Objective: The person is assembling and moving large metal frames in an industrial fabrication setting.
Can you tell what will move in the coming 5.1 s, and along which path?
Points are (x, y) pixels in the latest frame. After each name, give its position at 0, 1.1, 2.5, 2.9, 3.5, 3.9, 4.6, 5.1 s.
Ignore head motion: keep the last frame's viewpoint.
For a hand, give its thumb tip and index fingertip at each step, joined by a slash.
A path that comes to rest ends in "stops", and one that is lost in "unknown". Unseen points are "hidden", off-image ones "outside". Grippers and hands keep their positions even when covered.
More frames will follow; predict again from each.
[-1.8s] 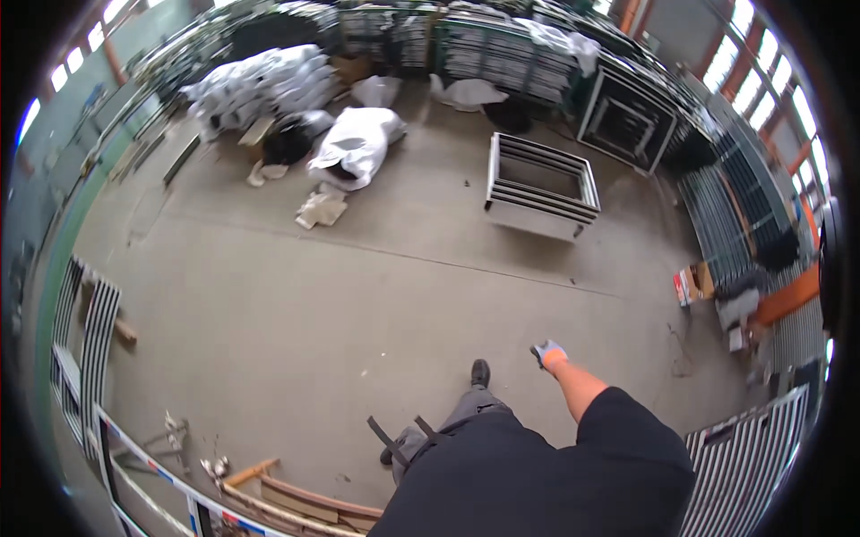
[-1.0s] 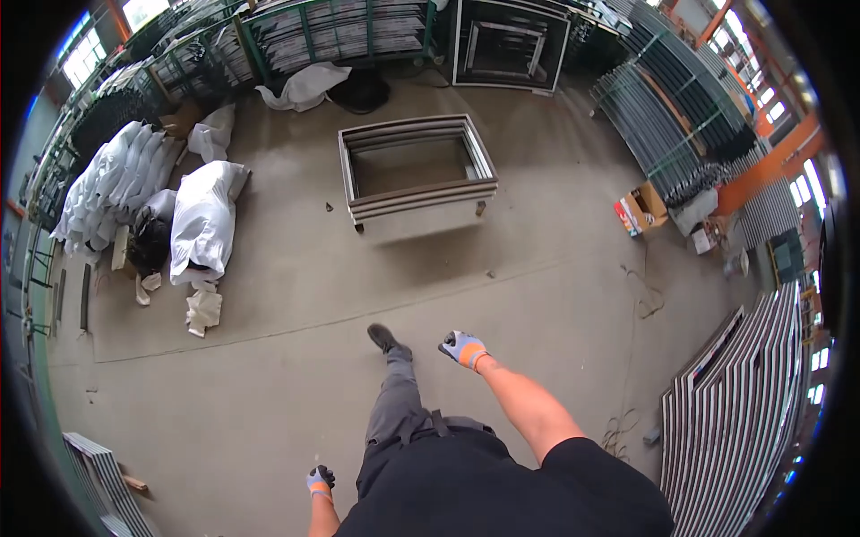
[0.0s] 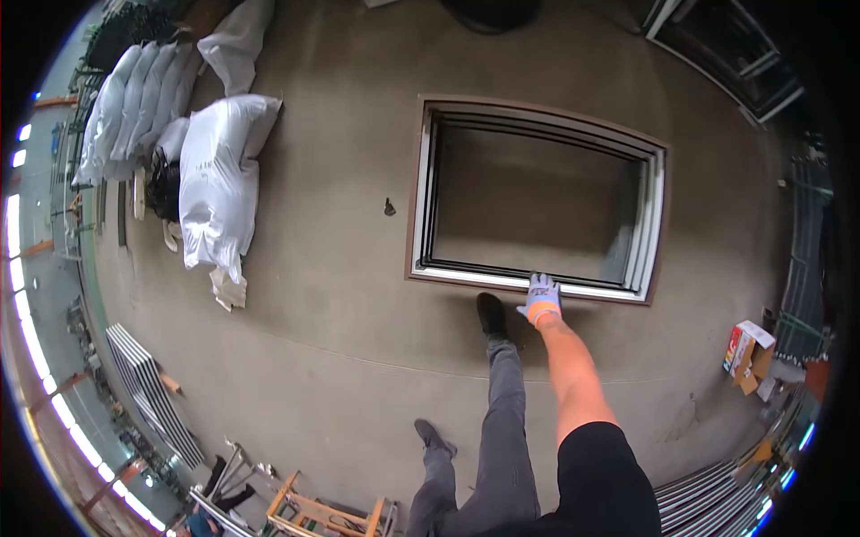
small brown metal window frame: (537, 199) (413, 176) outside outside outside outside outside outside
left hand: outside (417, 532)/(425, 533) outside outside outside outside outside outside
right hand: (520, 309)/(537, 273) (468, 290)/(465, 286) outside outside outside outside outside outside

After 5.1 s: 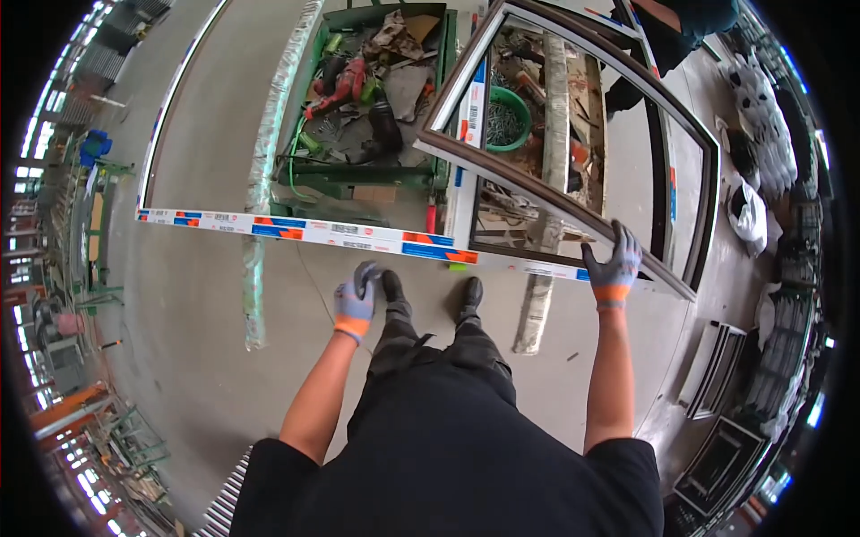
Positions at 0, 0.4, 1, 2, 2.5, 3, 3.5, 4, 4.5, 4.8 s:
small brown metal window frame: (585, 141) (599, 153) stops
silver caulking gun with red handle: (431, 215) (431, 215) (431, 215) (443, 213) (437, 212) (413, 284) (458, 372) (555, 489) (661, 423) (683, 408)
left hand: (370, 279)/(371, 267) (372, 212)/(369, 197) (381, 218)/(382, 202) (391, 218)/(395, 205) (389, 219)/(390, 204) (386, 215)/(384, 199) (401, 216)/(399, 202) (399, 213)/(399, 205) (378, 203)/(377, 196) (374, 205)/(373, 197)
right hand: (587, 248)/(615, 223) (503, 343)/(523, 333) (422, 248)/(437, 243) (430, 233)/(438, 234) (429, 225)/(434, 226) (418, 286)/(417, 289) (446, 405)/(446, 407) (481, 521)/(518, 505) (615, 455)/(630, 438) (646, 439)/(655, 421)

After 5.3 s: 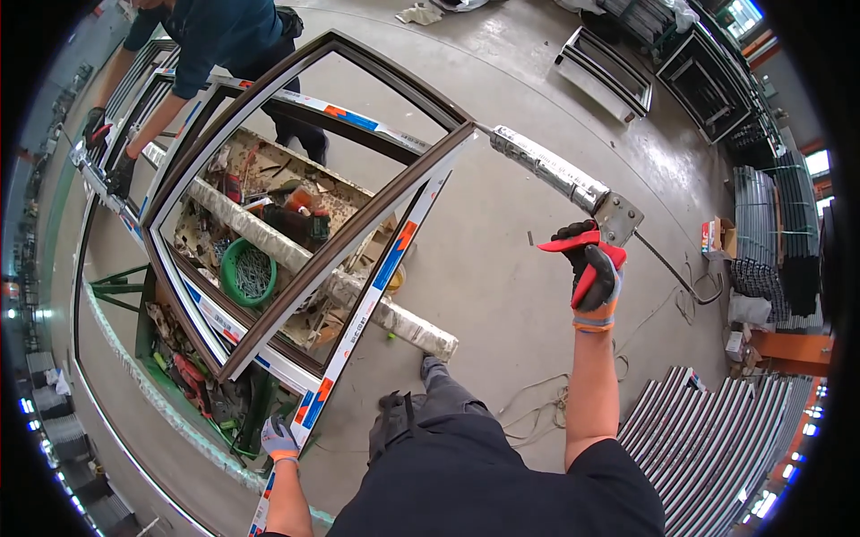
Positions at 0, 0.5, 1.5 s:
silver caulking gun with red handle: (572, 185) (569, 172) (541, 186)
right hand: (594, 253)/(580, 229) (596, 238)/(580, 221) (572, 256)/(557, 252)

